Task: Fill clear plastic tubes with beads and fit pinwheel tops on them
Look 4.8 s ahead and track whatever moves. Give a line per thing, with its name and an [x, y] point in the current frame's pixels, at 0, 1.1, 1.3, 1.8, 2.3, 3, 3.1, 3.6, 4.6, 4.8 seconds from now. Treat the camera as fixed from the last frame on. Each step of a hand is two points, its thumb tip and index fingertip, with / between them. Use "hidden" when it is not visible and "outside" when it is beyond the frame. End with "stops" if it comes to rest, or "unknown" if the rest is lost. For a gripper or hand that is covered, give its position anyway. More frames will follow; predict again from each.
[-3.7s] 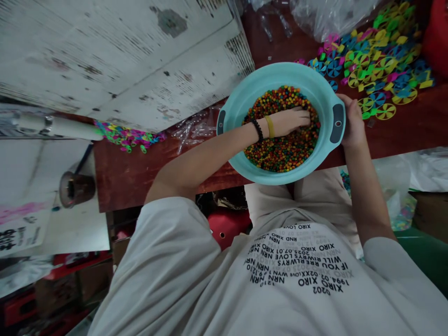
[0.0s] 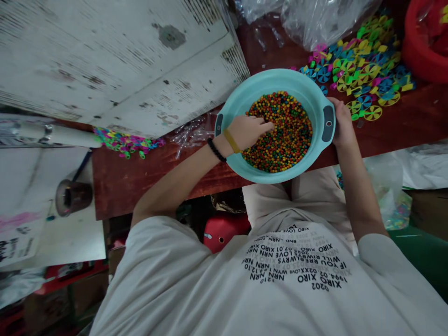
light blue basin of beads: [275, 126] [274, 127] [274, 127] [271, 128] [267, 131] stops
clear plastic tube: hidden [285, 132] [277, 134] [277, 154] [283, 150] [200, 157] [203, 164] [213, 190] hidden hidden
left hand: [267, 130]/[272, 130] [284, 128]/[284, 118] [278, 127]/[278, 117] [284, 153]/[283, 144] [279, 151]/[275, 146] [195, 160]/[190, 141] [199, 166]/[194, 148] [207, 193]/[211, 174] [283, 208]/[286, 205] [287, 203]/[288, 202]
right hand: [340, 100]/[319, 104] [340, 99]/[318, 105] [340, 99]/[319, 104] [339, 94]/[316, 105] [359, 109]/[358, 112] [372, 119]/[370, 106] [373, 117]/[372, 104] unknown

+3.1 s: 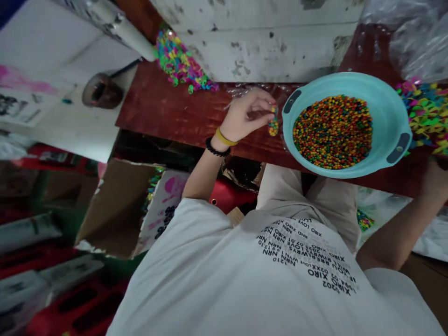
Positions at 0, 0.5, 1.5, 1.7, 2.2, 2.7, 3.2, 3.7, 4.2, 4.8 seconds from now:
clear plastic tube: [273, 121] [269, 148] hidden hidden [299, 194] [294, 148] [281, 166] [317, 174] [321, 172] [315, 176]
yellow and green pinwheel top: hidden hidden [366, 191] [356, 193] [375, 192] [379, 182] [344, 169] [338, 167] [342, 166] [319, 169]
left hand: [274, 120]/[271, 103] [266, 147]/[273, 134] [299, 200]/[301, 199] [303, 198]/[302, 198] [309, 200]/[309, 200] [309, 141]/[313, 131] [292, 169]/[296, 155] [316, 184]/[326, 161] [323, 179]/[328, 168] [318, 176]/[318, 170]

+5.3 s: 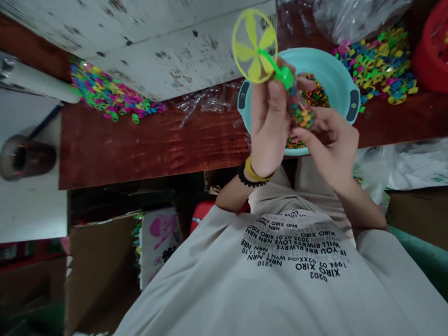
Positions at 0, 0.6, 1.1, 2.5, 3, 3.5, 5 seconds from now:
light blue basin of beads: [308, 95] [308, 95] [308, 95] [308, 95] [308, 95] [308, 95] [297, 103]
clear plastic tube: [300, 107] [327, 131] [294, 132] hidden hidden hidden hidden
yellow and green pinwheel top: [260, 51] [275, 110] [253, 123] hidden hidden hidden hidden
left hand: [265, 72]/[285, 67] [285, 117]/[300, 112] [272, 116]/[281, 116] unknown
right hand: [294, 131]/[295, 118] [346, 132]/[338, 148] [297, 141]/[294, 142] unknown

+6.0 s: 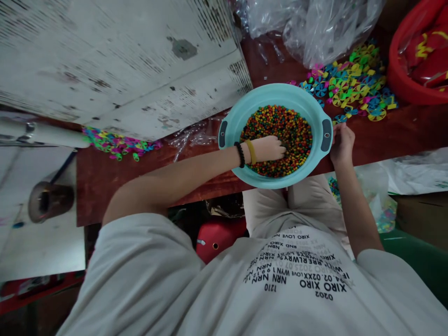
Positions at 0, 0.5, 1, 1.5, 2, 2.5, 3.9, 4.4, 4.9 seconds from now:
clear plastic tube: hidden hidden hidden hidden hidden hidden [288, 126] [288, 118] [288, 110]
left hand: [277, 154]/[275, 162] [287, 158]/[285, 157] [278, 122]/[278, 125] [262, 150]/[264, 154] [292, 140]/[284, 140] [295, 131]/[298, 130] [291, 131]/[294, 125] [259, 144]/[258, 149] [300, 139]/[296, 141]

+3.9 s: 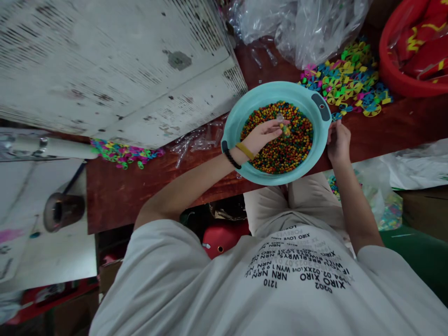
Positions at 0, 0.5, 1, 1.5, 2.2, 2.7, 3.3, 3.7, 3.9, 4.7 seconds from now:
clear plastic tube: [283, 127] [283, 119] [282, 111] [282, 103] [264, 120] [262, 116] [276, 129] [285, 137] [286, 135] [287, 148]
yellow and green pinwheel top: hidden hidden hidden hidden hidden hidden hidden [351, 114] [313, 106] [298, 106]
left hand: [286, 132]/[289, 125] [256, 146]/[256, 151] [297, 139]/[294, 141] [284, 108]/[282, 100] [265, 121]/[256, 96] [258, 117]/[263, 109] [276, 144]/[281, 146] [283, 141]/[285, 131] [283, 139]/[285, 128] [285, 149]/[289, 148]
right hand: [342, 118]/[327, 133] [342, 120]/[328, 133] [344, 119]/[328, 131] [350, 117]/[329, 130] [343, 118]/[335, 114] [336, 131]/[329, 132] [318, 141]/[316, 142] [344, 112]/[346, 116] [318, 99]/[322, 106] [296, 97]/[302, 102]

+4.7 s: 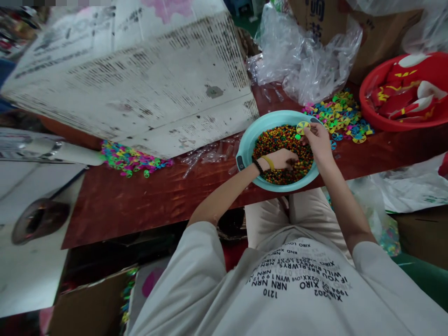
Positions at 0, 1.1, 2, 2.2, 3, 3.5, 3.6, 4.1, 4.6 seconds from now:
clear plastic tube: [291, 164] [290, 148] [285, 145] [286, 144] [286, 147] [282, 145] [280, 143] [286, 142] [291, 143]
yellow and green pinwheel top: [302, 130] [300, 128] [298, 127] [300, 124] [298, 127] [284, 123] [280, 122] [282, 127] [273, 127]
left hand: [289, 165]/[293, 164] [289, 150]/[292, 143] [288, 139]/[292, 141] [289, 139]/[292, 141] [287, 138]/[294, 139] [283, 129]/[291, 134] [280, 127]/[291, 131] unknown
right hand: [302, 123]/[305, 128] [299, 128]/[301, 130] [295, 130]/[296, 128] [298, 127]/[298, 127] [293, 131]/[294, 129] [283, 142]/[291, 130] [278, 148]/[288, 138] [279, 145]/[286, 138] [289, 138]/[284, 145]

